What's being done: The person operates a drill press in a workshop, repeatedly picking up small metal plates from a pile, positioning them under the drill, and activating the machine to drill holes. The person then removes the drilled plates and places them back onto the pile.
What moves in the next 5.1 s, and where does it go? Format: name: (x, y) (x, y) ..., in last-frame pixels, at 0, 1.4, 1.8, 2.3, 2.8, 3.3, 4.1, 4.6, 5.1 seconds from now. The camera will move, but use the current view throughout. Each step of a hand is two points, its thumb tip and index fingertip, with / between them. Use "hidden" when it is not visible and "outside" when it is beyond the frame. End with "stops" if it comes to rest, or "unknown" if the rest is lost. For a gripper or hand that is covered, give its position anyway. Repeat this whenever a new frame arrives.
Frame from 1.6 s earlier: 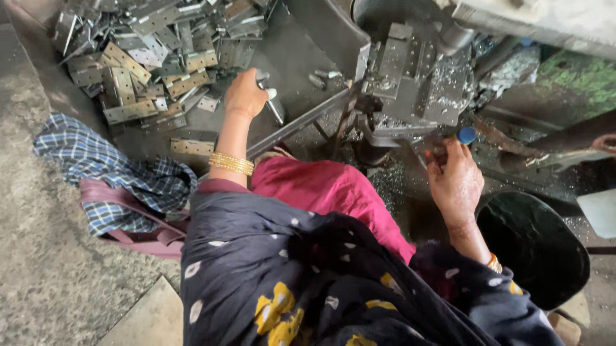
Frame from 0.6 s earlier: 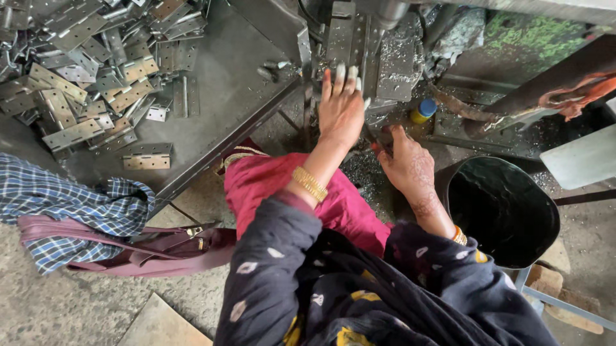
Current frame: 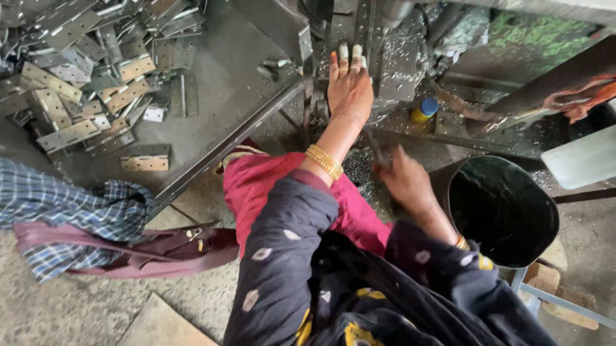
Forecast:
bent metal drill press lever: (374, 146) (370, 153) (373, 162) (373, 143) (375, 140) (367, 161) (367, 170) (368, 167) (364, 153)
steel hinge with holes: (360, 46) (356, 23) (364, 30) (360, 74) (364, 84) (359, 67) (356, 57) (355, 43) hidden
steel hinge with holes: (184, 96) (184, 96) (184, 96) (184, 96) (184, 96) (184, 96) (184, 96) (184, 96) (152, 104)
left hand: (361, 80)/(357, 58) (359, 67)/(358, 50) (360, 65)/(362, 44) (365, 95)/(359, 75) (358, 105)/(353, 92) (368, 89)/(354, 66) (356, 81)/(353, 62) (358, 70)/(355, 48) (192, 106)/(174, 101)
right hand: (377, 171)/(390, 155) (368, 176)/(382, 170) (371, 185)/(381, 181) (388, 144)/(396, 125) (388, 147)/(397, 127) (372, 188)/(383, 179) (370, 187)/(384, 173) (366, 190)/(382, 180) (389, 145)/(400, 133)

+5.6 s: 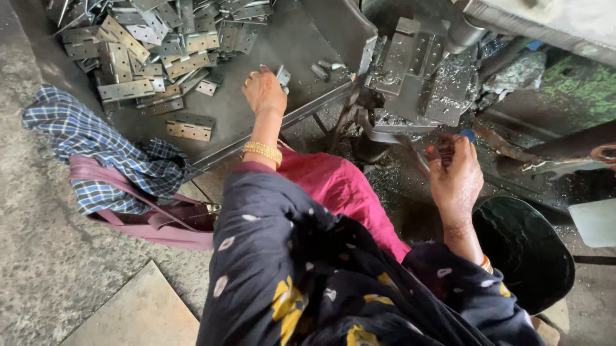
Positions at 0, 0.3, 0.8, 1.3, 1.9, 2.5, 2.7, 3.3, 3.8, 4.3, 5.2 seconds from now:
bent metal drill press lever: (414, 154) (415, 159) (424, 162) (408, 169) (416, 158) (404, 173) (411, 155) (424, 160) (412, 162) (403, 173) (412, 169)
steel hinge with holes: (279, 78) (289, 84) (427, 89) (434, 72) (435, 53) (434, 46) (438, 52) (441, 75) (428, 76) (427, 75) (436, 59)
left hand: (284, 92)/(266, 76) (282, 89)/(277, 72) (419, 118)/(416, 99) (417, 105)/(416, 82) (415, 89)/(417, 74) (422, 73)/(423, 53) (424, 88)/(418, 66) (434, 98)/(427, 86) (418, 101)/(414, 79) (419, 107)/(412, 82) (422, 89)/(423, 69)
right hand: (432, 155)/(448, 144) (428, 161)/(441, 149) (432, 164)/(451, 149) (400, 195)/(416, 186) (415, 183)/(428, 175) (398, 194)/(415, 184) (420, 173)/(441, 153) (438, 160)/(450, 138) (411, 183)/(430, 172) (402, 191)/(412, 189) (403, 190)/(419, 182)

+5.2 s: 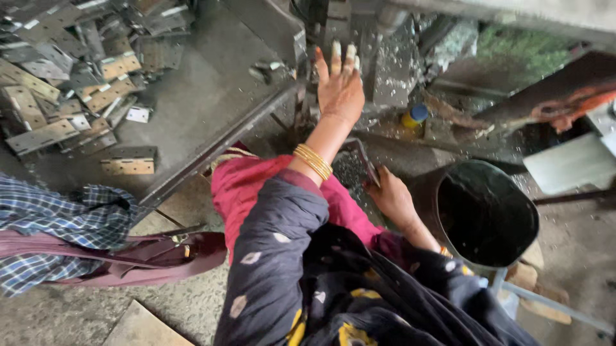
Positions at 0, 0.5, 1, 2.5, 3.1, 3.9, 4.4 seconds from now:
bent metal drill press lever: (366, 160) (364, 160) (356, 150) (359, 138) (362, 152) (365, 145) (359, 162)
steel hinge with holes: (354, 52) (351, 48) (302, 87) hidden hidden hidden hidden
brass-tinted steel hinge: (128, 161) (128, 161) (128, 161) (332, 89) (350, 59) (351, 37) (350, 35)
left hand: (356, 79)/(353, 58) (349, 78)/(345, 62) (307, 93)/(302, 82) (333, 104)/(335, 87) (358, 89)/(344, 68) (352, 72)/(349, 47) (351, 59)/(350, 38)
right hand: (361, 182)/(375, 170) (366, 182)/(378, 170) (368, 171)/(386, 155) (377, 143)/(387, 122) (362, 176)/(375, 161) (366, 172)/(376, 161) (362, 176)/(375, 163)

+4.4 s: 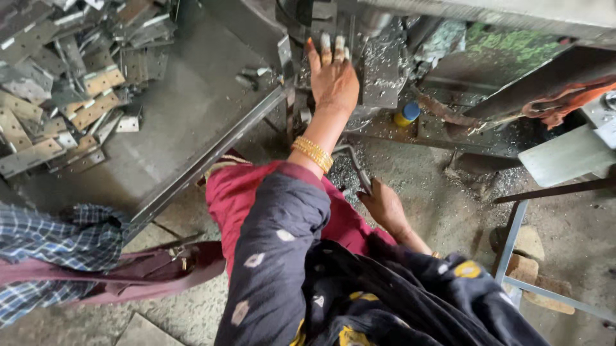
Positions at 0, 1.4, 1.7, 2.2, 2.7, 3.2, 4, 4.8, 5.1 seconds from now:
bent metal drill press lever: (357, 166) (357, 160) (362, 159) (364, 156) (355, 166) (351, 156) (358, 146) (357, 160) (359, 157)
brass-tinted steel hinge: (344, 38) (343, 64) (346, 69) (349, 54) (341, 50) (319, 34) hidden hidden hidden
dark steel hinge with holes: hidden hidden hidden hidden hidden hidden hidden (179, 130) (201, 144)
left hand: (346, 62)/(344, 41) (353, 89)/(340, 76) (350, 97)/(344, 75) (344, 84)/(341, 66) (346, 78)/(342, 55) (336, 67)/(335, 39) (158, 72)/(143, 63) (180, 142)/(175, 133) (194, 145)/(185, 131)
right hand: (361, 180)/(373, 166) (361, 186)/(374, 168) (365, 180)/(377, 163) (365, 182)/(374, 169) (358, 188)/(369, 174) (355, 187)/(367, 170) (386, 129)/(392, 117) (377, 155)/(386, 146) (373, 175)/(382, 161)

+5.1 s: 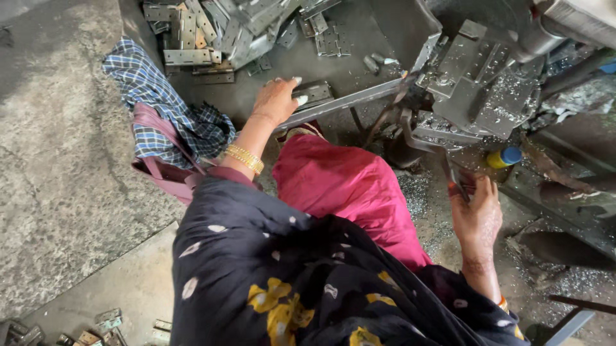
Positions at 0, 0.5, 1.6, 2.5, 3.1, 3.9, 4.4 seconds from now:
bent metal drill press lever: (446, 165) (444, 163) (450, 173) (442, 176) (443, 171) (440, 177) (458, 156)
steel hinge with holes: hidden (281, 79) (459, 101) (477, 73) (482, 63) (490, 51) (478, 95)
left hand: (301, 96)/(298, 82) (303, 98)/(295, 87) (452, 118)/(449, 110) (463, 99)/(466, 81) (470, 94)/(480, 71) (480, 79)/(487, 59) (473, 111)/(477, 94)
right hand: (453, 187)/(468, 177) (444, 187)/(461, 178) (440, 191)/(461, 177) (432, 200)/(448, 191) (433, 195)/(447, 191) (426, 200)/(442, 196) (469, 175)/(497, 154)

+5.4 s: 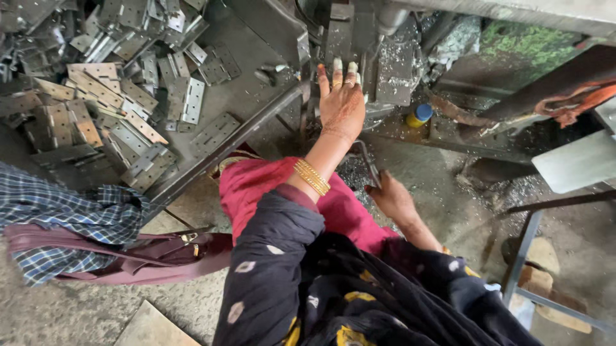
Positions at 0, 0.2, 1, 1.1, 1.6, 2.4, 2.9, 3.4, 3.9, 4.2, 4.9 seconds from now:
bent metal drill press lever: (369, 161) (371, 155) (373, 158) (369, 176) (369, 158) (365, 159) (360, 154) (374, 154) (368, 167) (374, 152) (370, 162)
steel hinge with holes: (356, 65) (359, 57) (360, 44) (357, 56) (347, 43) hidden hidden hidden hidden hidden hidden
shiny steel hinge with holes: (189, 101) (189, 101) (189, 101) (189, 101) (189, 101) (184, 104) (313, 78) (356, 60) (356, 62) (359, 47) (356, 37)
left hand: (365, 93)/(356, 73) (361, 90)/(355, 68) (359, 80)/(355, 61) (360, 77)/(355, 58) (353, 67)/(354, 51) (178, 108)/(172, 101) (319, 99)/(326, 88) (362, 93)/(353, 76) (366, 87)/(359, 67) (360, 82)/(355, 67) (363, 71)/(361, 54)
right hand: (366, 182)/(379, 172) (373, 181)/(385, 168) (375, 183)/(386, 167) (369, 188)/(379, 172) (369, 184)/(381, 176) (366, 186)/(377, 175) (361, 178)/(374, 169) (371, 177)/(385, 162) (369, 184)/(381, 167) (376, 177)/(386, 163) (371, 185)/(384, 176)

